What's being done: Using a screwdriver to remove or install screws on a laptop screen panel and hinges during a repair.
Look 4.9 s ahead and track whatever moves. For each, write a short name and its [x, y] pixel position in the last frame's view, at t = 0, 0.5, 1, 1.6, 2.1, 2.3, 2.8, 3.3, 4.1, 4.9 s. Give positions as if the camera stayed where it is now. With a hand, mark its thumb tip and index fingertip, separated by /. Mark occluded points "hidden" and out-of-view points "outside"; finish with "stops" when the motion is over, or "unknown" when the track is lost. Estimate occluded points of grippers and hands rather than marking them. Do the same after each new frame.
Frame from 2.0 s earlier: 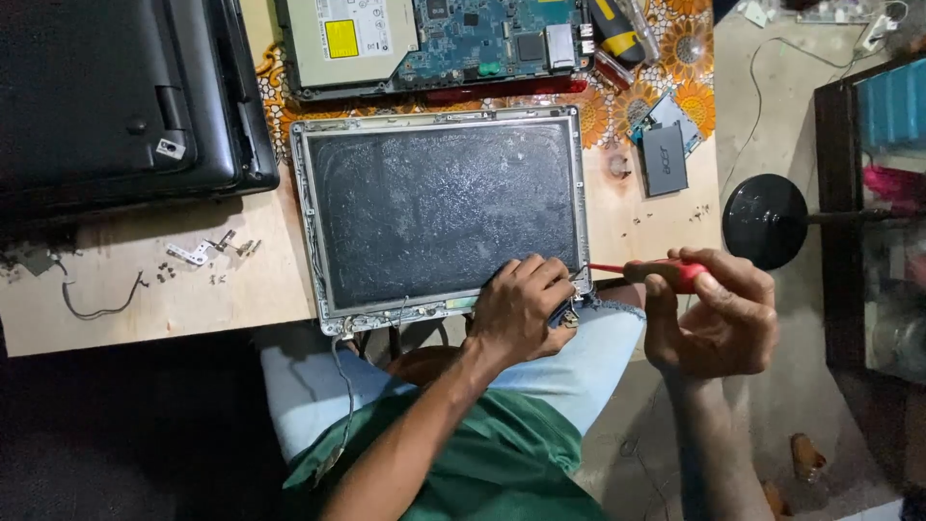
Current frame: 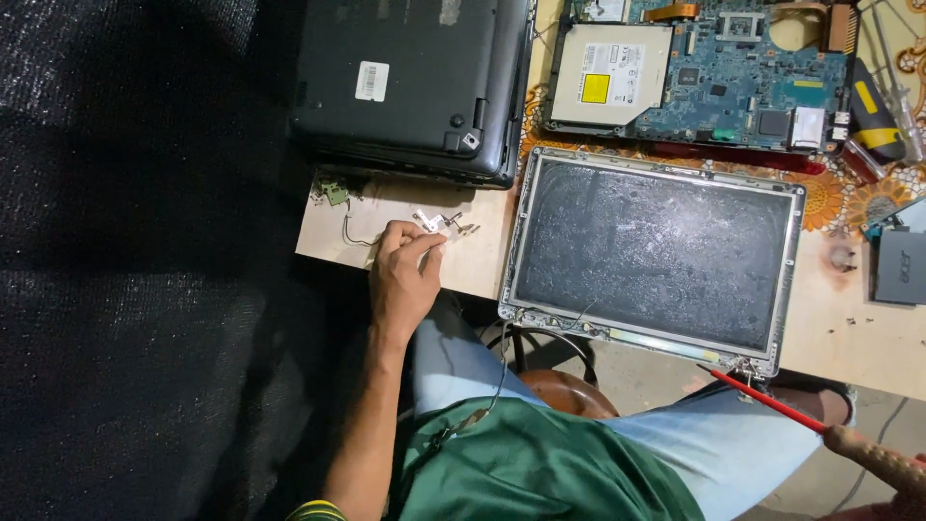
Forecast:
red screwdriver with tan grip: hidden hidden [809, 451] [807, 449] [867, 459] [856, 456] [859, 472] [855, 483] [847, 366] [912, 505]
tiny metal screw: hidden hidden hidden [629, 326] [700, 337] [701, 337] [699, 341] [696, 350] [685, 292] hidden
left hand: [436, 249]/[442, 239] [438, 243]/[440, 251] [472, 285]/[478, 281] [620, 325]/[640, 317] [689, 322]/[701, 315] [688, 333]/[702, 321] [683, 342]/[698, 329] [684, 353]/[694, 340] [679, 305]/[687, 281] [739, 400]/[732, 386]

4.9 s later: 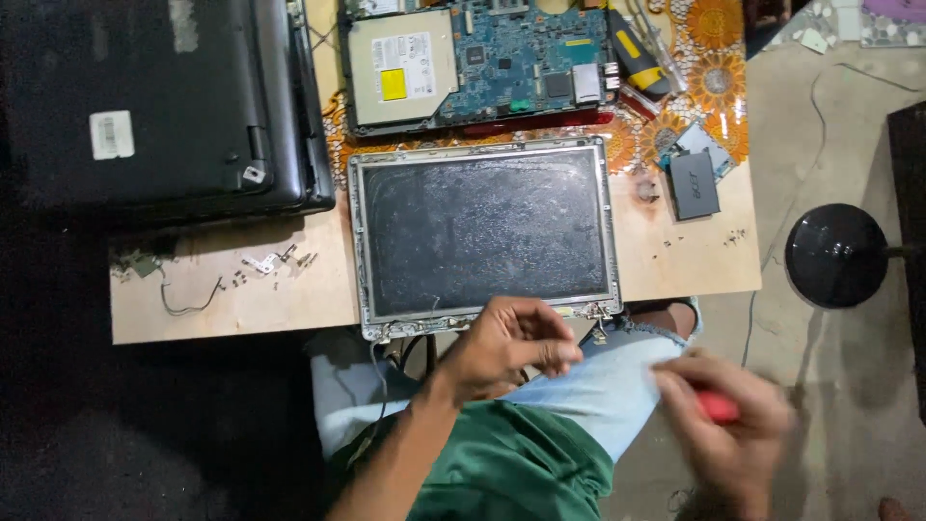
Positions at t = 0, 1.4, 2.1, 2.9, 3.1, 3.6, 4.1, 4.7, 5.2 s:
red screwdriver with tan grip: [712, 405] [651, 318] [732, 309] [647, 285] [651, 286] [671, 303] [621, 410] [674, 356] [640, 317]
left hand: [575, 358]/[569, 345] [582, 356]/[578, 352] [542, 362]/[548, 378] [543, 357]/[549, 358] [554, 363]/[550, 353] [565, 370]/[553, 355] [570, 406]/[546, 383] [539, 362]/[538, 374] [523, 324]/[531, 304]
right hand: [659, 376]/[657, 373] [622, 313]/[623, 307] [623, 306]/[621, 302] [620, 308]/[616, 293] [626, 308]/[620, 292] [641, 313]/[632, 299] [570, 410]/[567, 406] [625, 341]/[628, 339] [609, 319]/[609, 312]

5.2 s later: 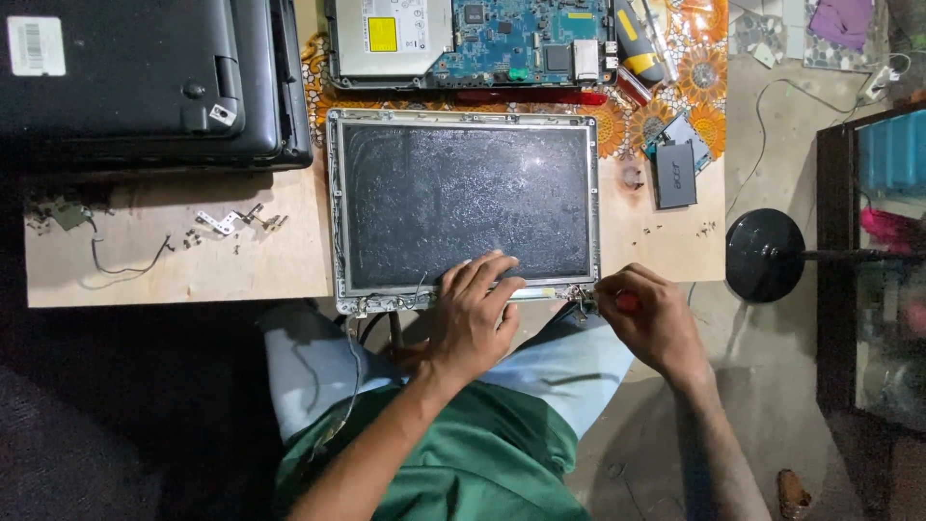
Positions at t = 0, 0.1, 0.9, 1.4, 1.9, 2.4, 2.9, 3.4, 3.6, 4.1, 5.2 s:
red screwdriver with tan grip: [627, 302] [624, 299] [695, 298] [691, 286] [689, 280] [692, 281] [755, 321] [709, 313] [711, 310] [698, 305] [682, 299]
left hand: [510, 304]/[521, 284] [506, 304]/[519, 286] [499, 298]/[516, 289] [500, 298]/[515, 290] [502, 298]/[517, 290] [502, 300]/[516, 290] [496, 298]/[517, 284] [562, 313]/[589, 266] [565, 303]/[602, 267] [566, 308]/[598, 271] [568, 310]/[595, 271]
right hand: [596, 303]/[596, 296] [594, 301]/[593, 293] [599, 295]/[588, 291] [595, 294]/[592, 298] [599, 295]/[595, 299] [599, 296]/[593, 296] [728, 333]/[757, 306] [737, 329]/[813, 335] [731, 326]/[811, 334] [715, 318]/[790, 323] [699, 309]/[767, 314]

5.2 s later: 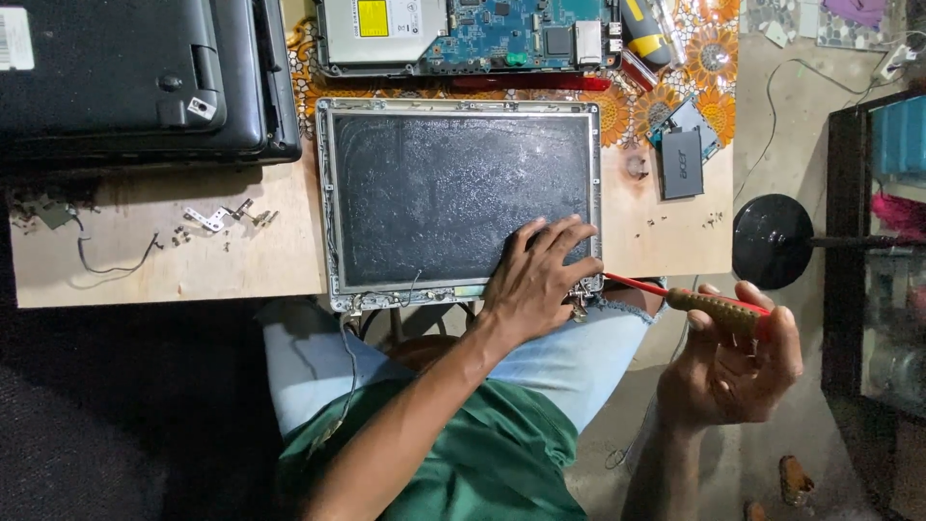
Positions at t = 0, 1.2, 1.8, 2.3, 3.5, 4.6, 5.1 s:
red screwdriver with tan grip: [686, 300] [664, 304] [665, 305] [665, 292] [666, 293] stops
right hand: [703, 310]/[776, 317] [704, 334]/[736, 339] [685, 301]/[737, 337] [691, 314]/[733, 327] [687, 311]/[740, 326] [696, 304]/[739, 340] [702, 299]/[750, 331]

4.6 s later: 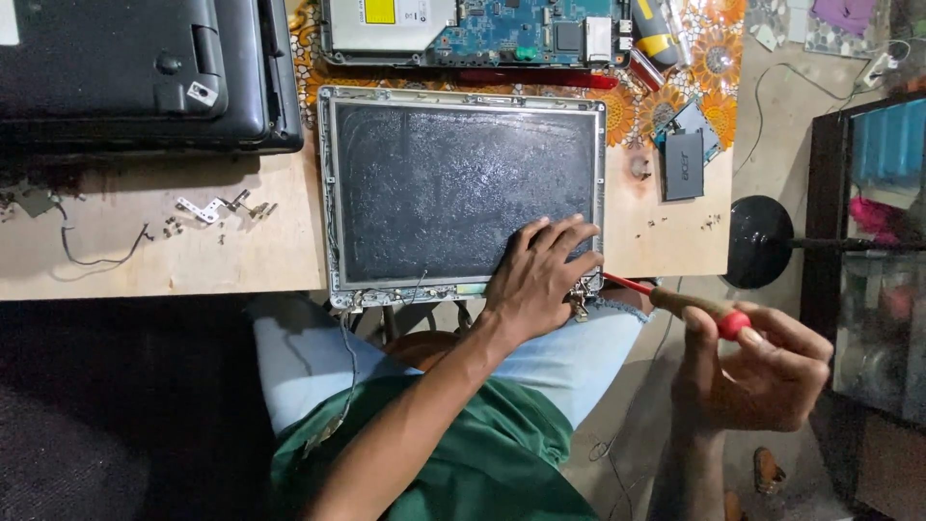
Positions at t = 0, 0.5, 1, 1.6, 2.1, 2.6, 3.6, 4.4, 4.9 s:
red screwdriver with tan grip: [674, 302] [678, 300] [673, 296] [672, 292] [669, 283] [661, 290] [669, 316] [664, 312] [659, 314]
left hand: [566, 295]/[598, 259] [566, 297]/[597, 260] [563, 294]/[598, 259] [558, 286]/[595, 259] [557, 274]/[597, 258] [565, 276]/[595, 261] [571, 292]/[591, 271] stops
right hand: [706, 306]/[747, 342] [712, 301]/[758, 333] [704, 302]/[751, 329] [697, 288]/[745, 320] [696, 297]/[731, 311] [677, 307]/[718, 315] [698, 342]/[745, 355] [680, 334]/[736, 343] [705, 341]/[732, 345]

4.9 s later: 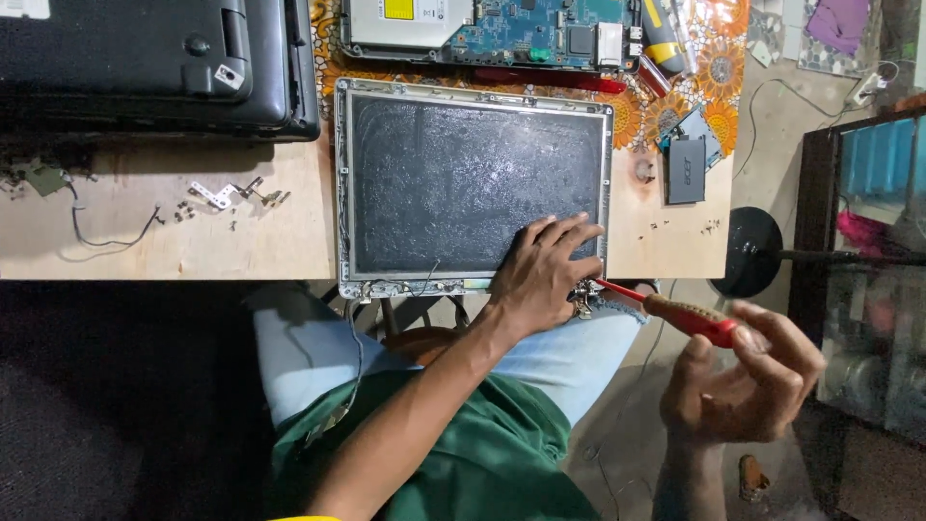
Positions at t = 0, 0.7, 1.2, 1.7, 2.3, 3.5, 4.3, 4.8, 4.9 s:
red screwdriver with tan grip: [667, 310] [667, 326] [668, 328] [661, 332] [670, 315] [665, 313] [672, 305] [668, 320] [669, 316]
left hand: [571, 293]/[594, 270] [573, 294]/[595, 270] [571, 293]/[595, 269] [570, 291]/[608, 235] [568, 291]/[606, 239] [567, 289]/[605, 238] [570, 292]/[604, 245] stops
right hand: [711, 336]/[737, 340] [700, 345]/[746, 376] [688, 361]/[745, 371] [688, 361]/[732, 386] [723, 356]/[749, 360] [700, 344]/[735, 346] [726, 342]/[751, 341] [706, 333]/[735, 359] [699, 335]/[741, 350]

